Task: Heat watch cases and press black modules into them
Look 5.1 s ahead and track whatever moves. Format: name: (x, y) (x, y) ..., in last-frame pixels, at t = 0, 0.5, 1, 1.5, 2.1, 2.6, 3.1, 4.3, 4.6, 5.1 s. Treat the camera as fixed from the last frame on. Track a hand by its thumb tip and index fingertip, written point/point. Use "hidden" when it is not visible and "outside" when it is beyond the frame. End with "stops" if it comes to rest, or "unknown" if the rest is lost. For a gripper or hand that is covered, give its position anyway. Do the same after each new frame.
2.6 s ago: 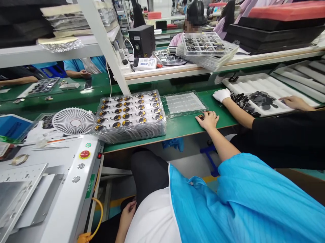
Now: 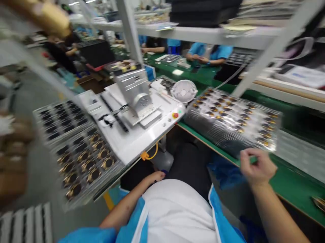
rose-gold watch case: hidden (130, 67) (130, 67) (130, 67) (125, 62) (167, 158) (161, 156) (159, 169) (157, 168) (153, 169)
round black watch module: hidden hidden hidden hidden hidden hidden hidden (166, 144) (163, 151) (159, 154)
left hand: (170, 175)/(169, 172) (157, 182)/(156, 178) (162, 175)/(161, 171) (134, 117)/(133, 111) (128, 65)/(121, 46) (165, 162)/(168, 157) (161, 159)/(157, 147) (158, 180)/(162, 149) (157, 179)/(161, 151) (149, 174)/(156, 155)
right hand: (235, 151)/(237, 151) (162, 172)/(163, 171) (163, 169)/(164, 168) (160, 169)/(161, 167) (161, 164)/(163, 164) (168, 147)/(171, 159) (164, 143)/(166, 154) (170, 150)/(164, 151) (166, 154)/(159, 148) (160, 151)/(162, 153)

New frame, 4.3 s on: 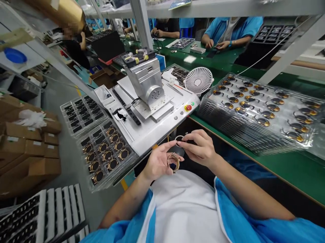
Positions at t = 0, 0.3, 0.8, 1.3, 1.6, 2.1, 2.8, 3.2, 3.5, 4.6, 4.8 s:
rose-gold watch case: (173, 163) (171, 161) (166, 162) (157, 163) (170, 164) (170, 165) (160, 156) (162, 159) (164, 161) (163, 160) (166, 161)
round black watch module: (180, 138) (176, 145) (171, 147) (159, 146) (163, 141) (167, 144) (169, 150) (165, 158) (164, 160) (163, 160) (166, 161)
left hand: (173, 174)/(175, 143) (171, 172)/(173, 145) (163, 167)/(169, 148) (157, 172)/(157, 146) (174, 172)/(163, 144) (174, 177)/(169, 154) (162, 164)/(158, 149) (166, 169)/(160, 151) (168, 171)/(160, 153) (168, 170)/(159, 153) (169, 170)/(162, 155)
right hand: (183, 144)/(177, 146) (180, 148)/(173, 142) (173, 145)/(175, 147) (170, 106)/(177, 105) (164, 140)/(164, 138) (163, 148)/(167, 145) (165, 153)/(170, 151) (162, 162)/(169, 156) (163, 161)/(168, 154) (159, 163)/(167, 156) (160, 162)/(171, 162)

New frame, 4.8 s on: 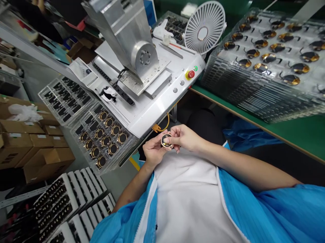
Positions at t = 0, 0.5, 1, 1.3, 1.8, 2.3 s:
rose-gold watch case: (167, 140) (154, 133) (159, 136) (159, 135) (162, 135) hidden
round black watch module: (167, 140) (154, 133) (159, 136) (159, 135) (162, 135) hidden
left hand: (171, 149)/(162, 135) (157, 138)/(153, 127) (167, 143)/(153, 126) (166, 140)/(155, 126) (169, 141)/(158, 127) (181, 141)/(181, 141)
right hand: (159, 144)/(172, 141) (163, 78)/(172, 84) (155, 111)/(168, 113) (154, 138)/(166, 135) (157, 134)/(166, 133) (287, 128)/(285, 130)

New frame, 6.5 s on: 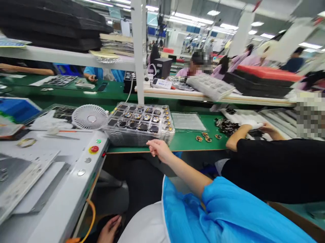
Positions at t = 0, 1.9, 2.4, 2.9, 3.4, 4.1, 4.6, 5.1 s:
silver watch case: hidden (124, 123) (124, 123) (124, 123) (123, 122) (124, 123) (126, 115) (114, 184)
right hand: (147, 138)/(149, 145) (146, 125)/(144, 127) (147, 128)/(145, 129) (126, 126)/(125, 127) (121, 124)/(123, 122) (121, 127)/(122, 128) (122, 114)/(122, 116) (116, 178)/(119, 183)

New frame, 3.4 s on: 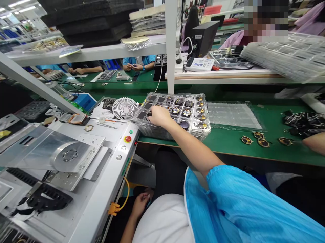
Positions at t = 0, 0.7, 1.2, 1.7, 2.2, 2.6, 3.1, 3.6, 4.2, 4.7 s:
silver watch case: (150, 115) (151, 116) (152, 108) (140, 183) outside outside outside outside outside outside
right hand: (149, 117)/(151, 114) (148, 121)/(149, 122) (148, 107)/(148, 110) (141, 178)/(145, 178) outside outside outside outside outside outside

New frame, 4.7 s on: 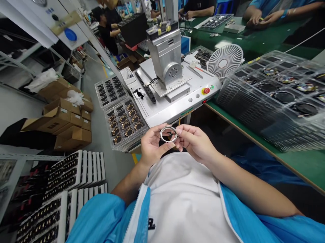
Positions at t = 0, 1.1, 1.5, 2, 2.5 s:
silver watch case: (169, 134) (161, 119) (145, 100) (135, 90) (116, 55)
left hand: (175, 146)/(166, 126) (168, 131)/(157, 112) (156, 113)/(140, 91) (144, 99)/(130, 83) (123, 58)/(113, 52)
right hand: (175, 129)/(176, 135) (170, 111)/(171, 118) (175, 112)/(174, 106) (179, 115)/(179, 104) (184, 110)/(184, 105)

